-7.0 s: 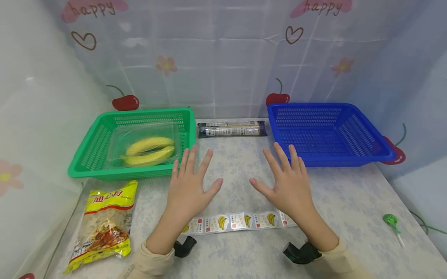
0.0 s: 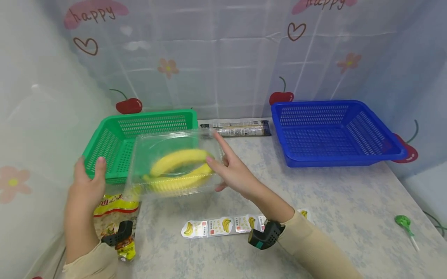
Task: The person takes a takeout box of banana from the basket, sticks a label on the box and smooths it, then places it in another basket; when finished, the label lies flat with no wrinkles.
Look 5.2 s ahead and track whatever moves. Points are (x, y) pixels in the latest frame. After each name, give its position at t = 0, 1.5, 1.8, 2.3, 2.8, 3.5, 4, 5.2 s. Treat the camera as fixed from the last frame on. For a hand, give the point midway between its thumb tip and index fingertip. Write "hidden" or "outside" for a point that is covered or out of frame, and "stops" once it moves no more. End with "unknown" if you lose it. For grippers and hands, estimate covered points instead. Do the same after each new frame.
clear plastic box of bananas: (175, 163) (208, 177) (223, 178) (242, 177) (243, 174) (242, 162) stops
left hand: (95, 158) (178, 183) (194, 183) (213, 181) (219, 178) (220, 163) (220, 159) (219, 160)
right hand: (213, 144) (246, 160) (262, 162) (275, 170) (273, 175) (269, 160) (268, 156) (267, 157)

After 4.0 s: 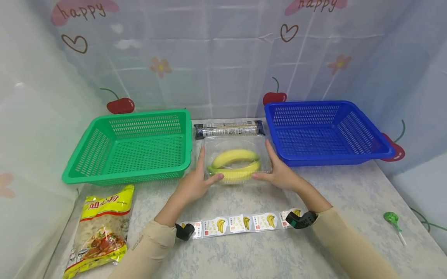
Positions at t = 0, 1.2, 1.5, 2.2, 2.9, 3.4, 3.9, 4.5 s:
single banana label sticker: (196, 229) (196, 229) (196, 229) (196, 229) (195, 228) (217, 225) (222, 220) (222, 219)
strip of banana labels: (240, 223) (240, 223) (240, 223) (240, 223) (246, 223) (266, 221) (271, 219) (269, 218)
left hand: (214, 159) (213, 160) (211, 168) (195, 212) (194, 228) (214, 225) (220, 218) (220, 216)
right hand: (262, 156) (261, 157) (262, 166) (226, 200) (205, 221) (225, 218) (230, 219) (229, 218)

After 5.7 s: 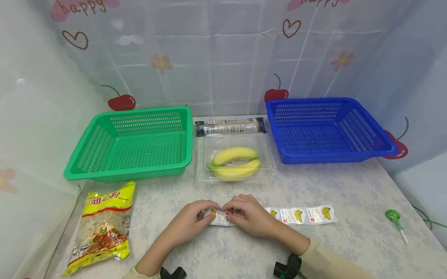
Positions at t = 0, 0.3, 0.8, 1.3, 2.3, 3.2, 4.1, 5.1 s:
single banana label sticker: (219, 218) (219, 218) (218, 219) (219, 217) (223, 204) (231, 190) (239, 157) (237, 148)
strip of banana labels: (271, 215) (268, 215) (267, 215) (266, 215) (262, 218) stops
left hand: (221, 213) (219, 215) (217, 218) (215, 220) (220, 203) (226, 187) (234, 156) (234, 145)
right hand: (225, 214) (225, 214) (225, 216) (226, 215) (233, 202) (241, 187) (247, 154) (242, 146)

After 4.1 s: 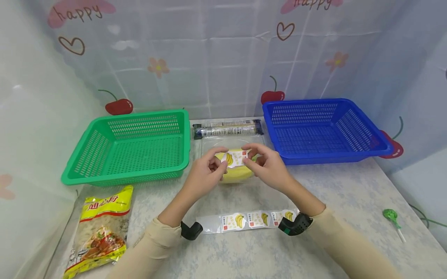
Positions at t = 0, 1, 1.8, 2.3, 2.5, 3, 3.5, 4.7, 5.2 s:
left hand: (231, 158) (232, 147) (231, 147) (230, 147) (230, 148) (228, 150) (227, 153) stops

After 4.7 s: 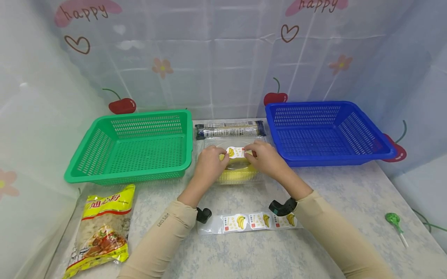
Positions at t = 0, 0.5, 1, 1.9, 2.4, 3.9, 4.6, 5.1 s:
single banana label sticker: (236, 153) (236, 152) (236, 152) (236, 152) (235, 152) (237, 160) (237, 163) (235, 163)
left hand: (229, 155) (229, 154) (222, 157) (211, 161) (209, 156) (208, 164) (206, 168) (201, 166)
right hand: (245, 154) (245, 153) (253, 156) (265, 157) (266, 154) (270, 163) (271, 167) (272, 167)

